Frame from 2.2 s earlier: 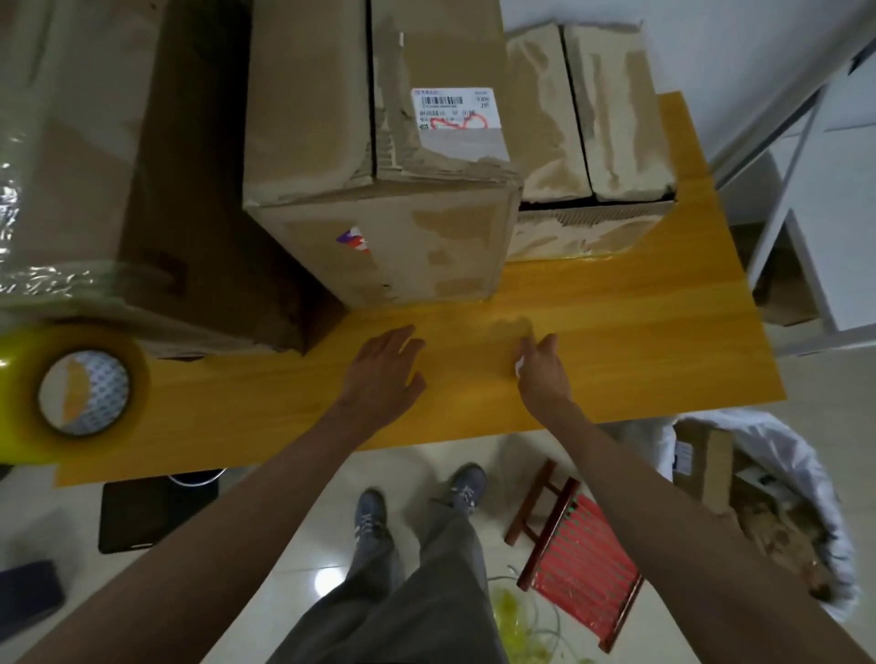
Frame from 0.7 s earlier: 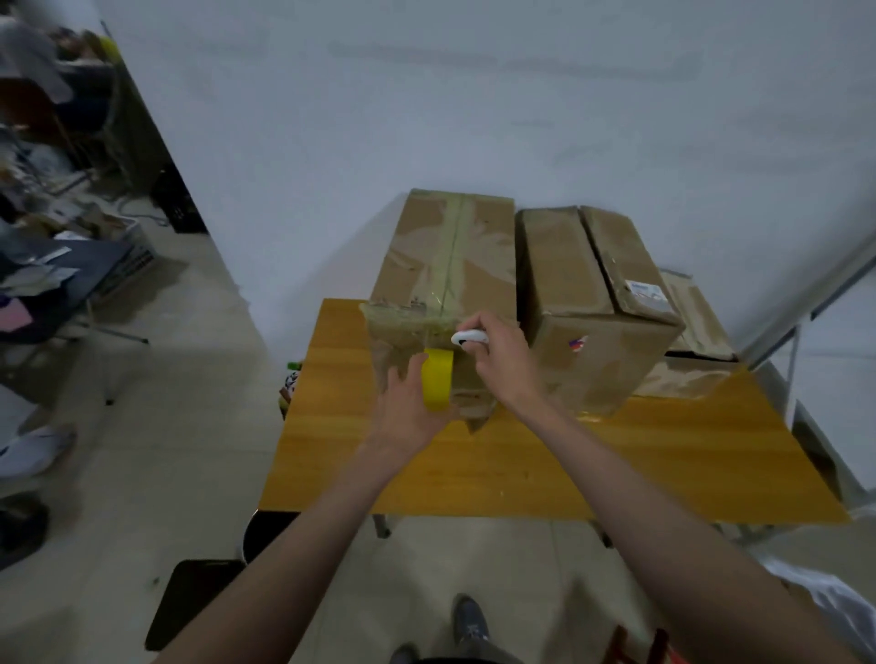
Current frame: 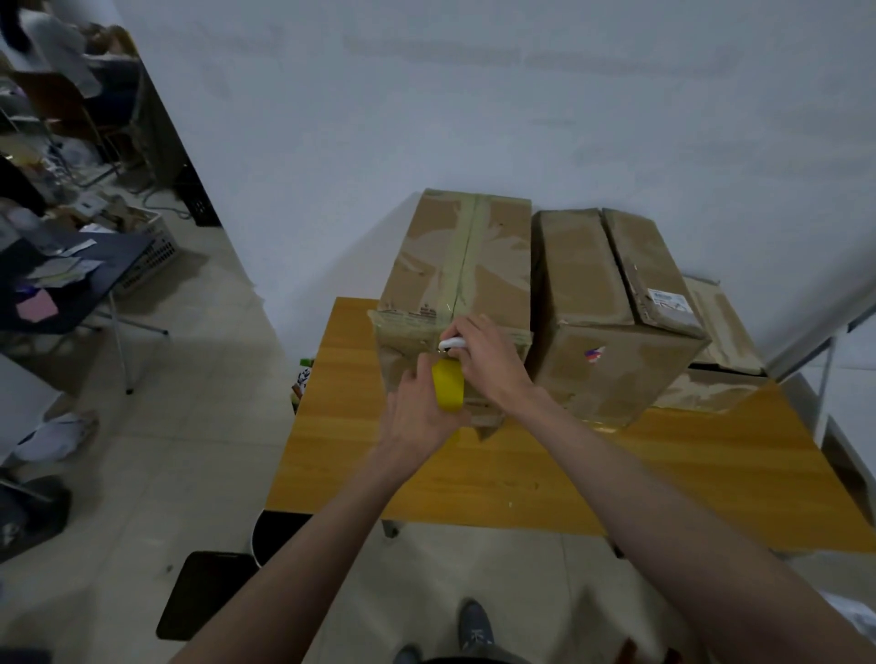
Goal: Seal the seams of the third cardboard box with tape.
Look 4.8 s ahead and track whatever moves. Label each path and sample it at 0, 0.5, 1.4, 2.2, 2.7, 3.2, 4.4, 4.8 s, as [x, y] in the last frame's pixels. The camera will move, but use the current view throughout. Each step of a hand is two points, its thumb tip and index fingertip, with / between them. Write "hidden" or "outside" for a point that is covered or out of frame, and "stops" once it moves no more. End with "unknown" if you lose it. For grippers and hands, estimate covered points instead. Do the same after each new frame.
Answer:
yellow tape roll: [448, 386] [455, 395] [453, 391] [452, 391] [447, 391] [436, 399] [457, 404] [479, 435]
small white cutter: [453, 344] [497, 355] [544, 498] stops
left hand: [467, 410]/[438, 369] [473, 402]/[442, 359] [476, 395]/[445, 363] [476, 391]/[443, 358] [470, 389]/[436, 356] [462, 399]/[428, 360] [473, 416]/[444, 379] [468, 390]/[462, 358]
right hand: [452, 349]/[448, 344] [502, 360]/[493, 350] [563, 493]/[553, 487] [479, 352]/[466, 344] [460, 350]/[461, 343] [462, 351]/[463, 346] [448, 383]/[457, 412] [475, 435]/[469, 425]

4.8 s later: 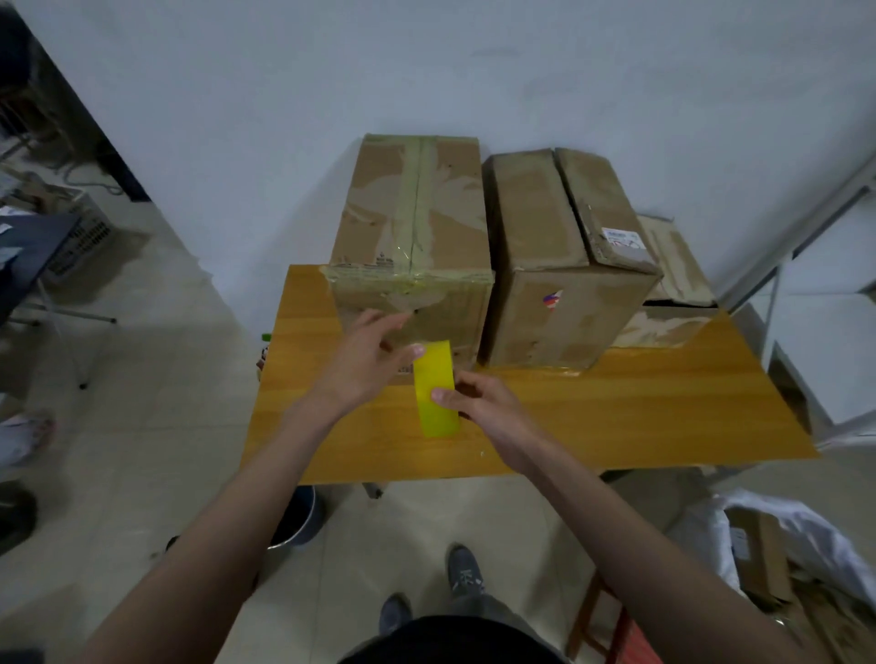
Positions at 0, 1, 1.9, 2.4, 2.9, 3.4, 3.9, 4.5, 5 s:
yellow tape roll: [435, 389] [481, 390] [543, 408] [561, 420] stops
left hand: [421, 344]/[413, 312] [463, 330]/[462, 336] [515, 393]/[505, 371] [480, 375]/[477, 362] [417, 279]/[413, 262] [403, 288]/[411, 269] [408, 248]/[408, 230] [411, 217]/[409, 184] [411, 189]/[410, 154]
right hand: [431, 389]/[426, 380] [473, 373]/[483, 350] [545, 417]/[570, 358] [558, 434]/[552, 409] [488, 270]/[491, 275] [429, 286]/[425, 281] [422, 249]/[410, 238] [416, 205]/[415, 182] [417, 175]/[419, 153]

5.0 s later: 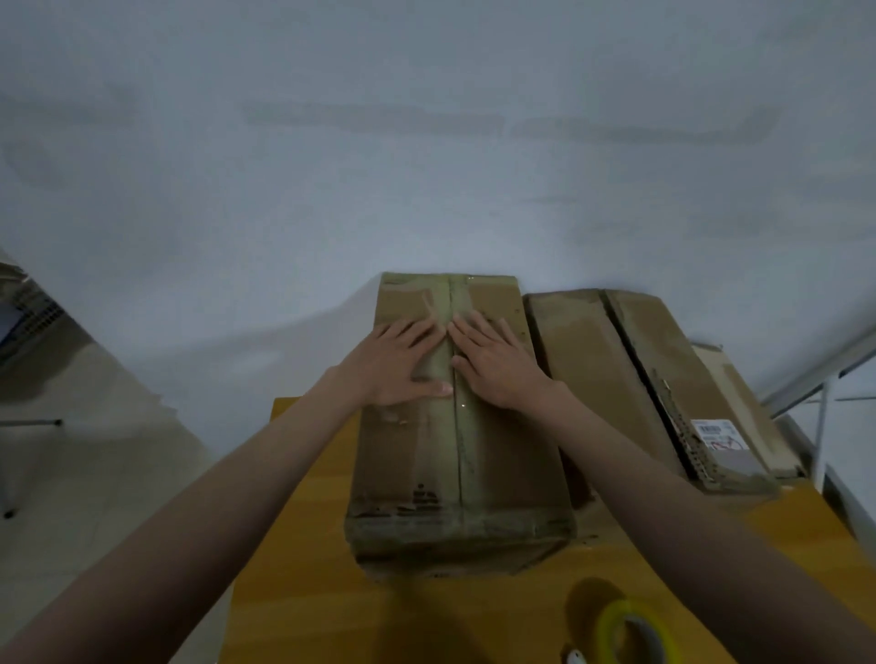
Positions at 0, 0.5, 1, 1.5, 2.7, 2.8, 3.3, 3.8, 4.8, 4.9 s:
large taped cardboard box: [456, 418] [456, 418] [456, 418] [463, 453] [452, 548] [439, 547] [427, 543] [425, 521] [418, 513] [418, 513]
left hand: [450, 384]/[442, 323] [450, 309]/[439, 272] [444, 332]/[430, 287] [448, 334]/[432, 308] [419, 392]/[419, 391] [415, 385]/[415, 382] [422, 515]/[414, 458] [424, 506]/[412, 451] outside/[628, 603] outside/[612, 618]
right hand: [453, 354]/[452, 319] [452, 300]/[449, 273] [440, 315]/[437, 288] [438, 322]/[439, 303] [426, 391]/[424, 391] [424, 384]/[422, 379] [428, 480]/[424, 441] [428, 481]/[424, 446] outside/[694, 621] outside/[681, 637]

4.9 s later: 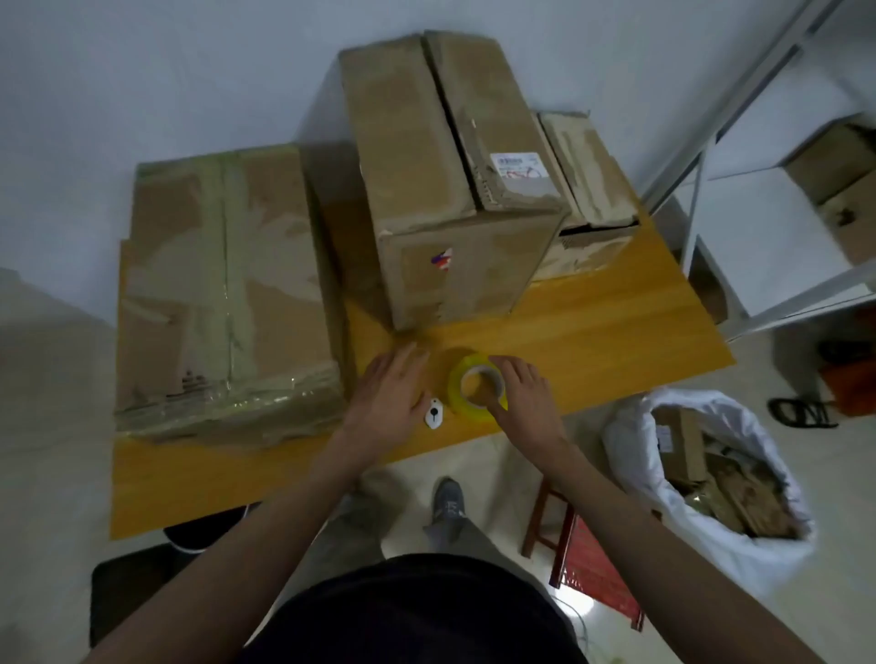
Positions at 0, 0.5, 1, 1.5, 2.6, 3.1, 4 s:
yellow tape roll: [478, 386] [482, 386] [460, 360] [346, 291] [177, 87] [178, 110] [205, 117]
left hand: [427, 389]/[425, 351] [417, 436]/[410, 403] [413, 347]/[424, 313] [300, 276]/[302, 273] [96, 107]/[98, 117] [143, 144]/[129, 156] [149, 155]/[144, 169]
right hand: [490, 393]/[492, 359] [493, 416]/[477, 392] [481, 399]/[476, 371] [376, 330]/[367, 299] [185, 100]/[155, 40] [174, 109]/[139, 69] [218, 124]/[221, 96]

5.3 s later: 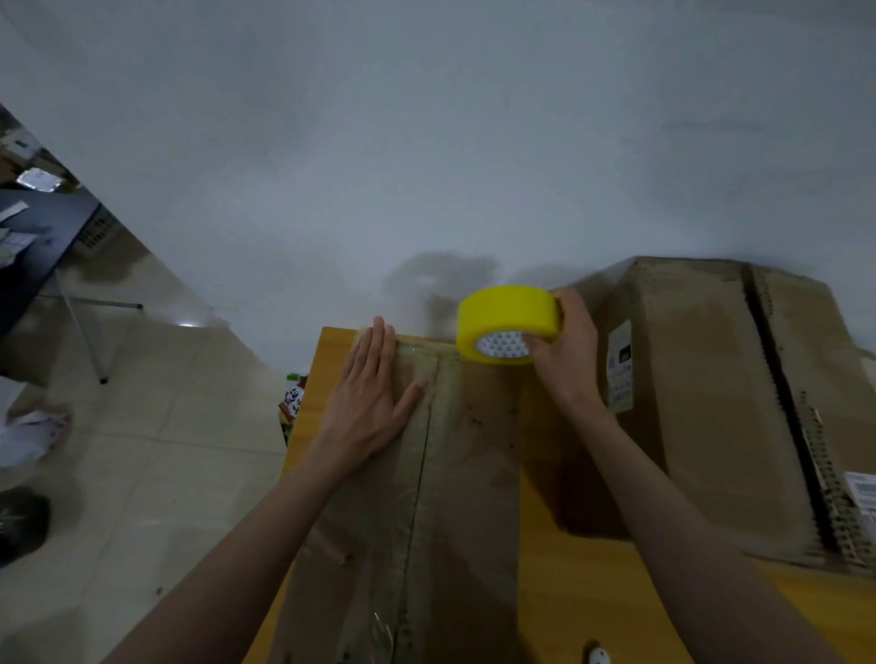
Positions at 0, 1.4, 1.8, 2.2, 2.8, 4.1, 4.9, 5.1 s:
yellow tape roll: [508, 324] [552, 334] [552, 330] [559, 339] [528, 372] [519, 376] stops
small white cutter: [598, 656] [598, 656] [598, 656] [598, 656] [598, 656] hidden [535, 364] [523, 355]
large taped cardboard box: [415, 500] [400, 489] [385, 493] stops
left hand: [421, 378]/[385, 324] [452, 382]/[436, 327] [522, 390]/[488, 321] [503, 388]/[476, 324] [496, 389]/[480, 330] [498, 387]/[482, 336] [505, 381]/[494, 324] [497, 377]/[483, 322]
right hand: [530, 335]/[540, 308] [585, 349]/[579, 312] [586, 342]/[578, 306] [594, 356]/[581, 314] [545, 396]/[560, 358] outside/[589, 655] [535, 372]/[540, 360] [522, 357]/[527, 353]

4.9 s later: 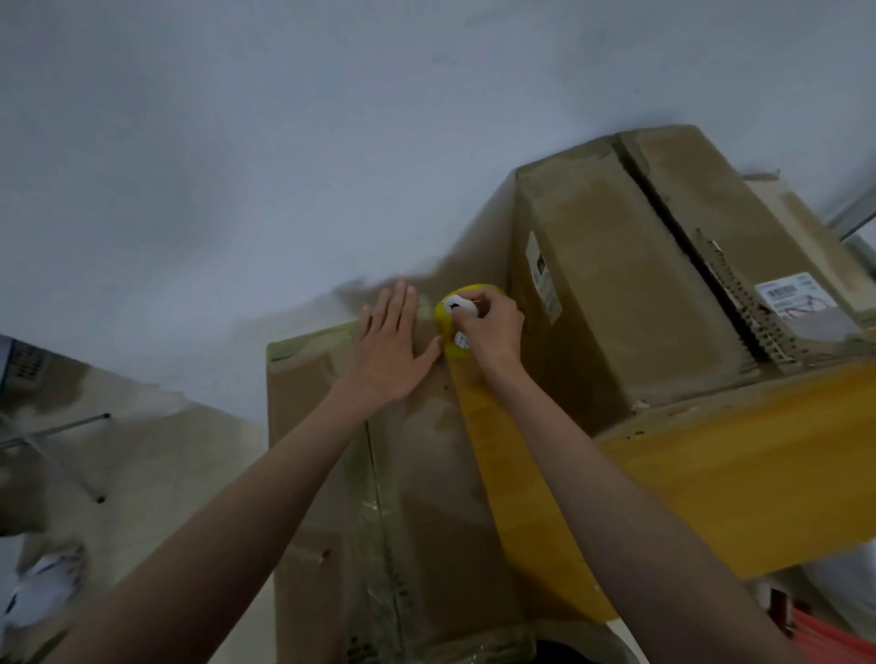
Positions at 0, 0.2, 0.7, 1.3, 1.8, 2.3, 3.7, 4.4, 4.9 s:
yellow tape roll: [463, 318] [463, 318] [463, 318] [463, 318] [463, 318] [463, 318] [496, 358] [502, 396] [492, 414]
small white cutter: [460, 307] [445, 301] [439, 302] [466, 345] [489, 431] [497, 437] stops
left hand: [436, 333]/[407, 285] [428, 333]/[396, 288] [426, 333]/[396, 289] [428, 336]/[396, 291] [428, 336]/[416, 297] [428, 315]/[421, 313] [489, 371]/[488, 328] [498, 445]/[517, 417] [460, 333]/[477, 352]
right hand: [459, 313]/[460, 301] [443, 305]/[447, 299] [435, 303]/[437, 298] [455, 354]/[453, 349] [492, 428]/[490, 421] [480, 378]/[478, 350] [498, 376]/[500, 359] [523, 359]/[493, 370] [506, 392]/[482, 380]

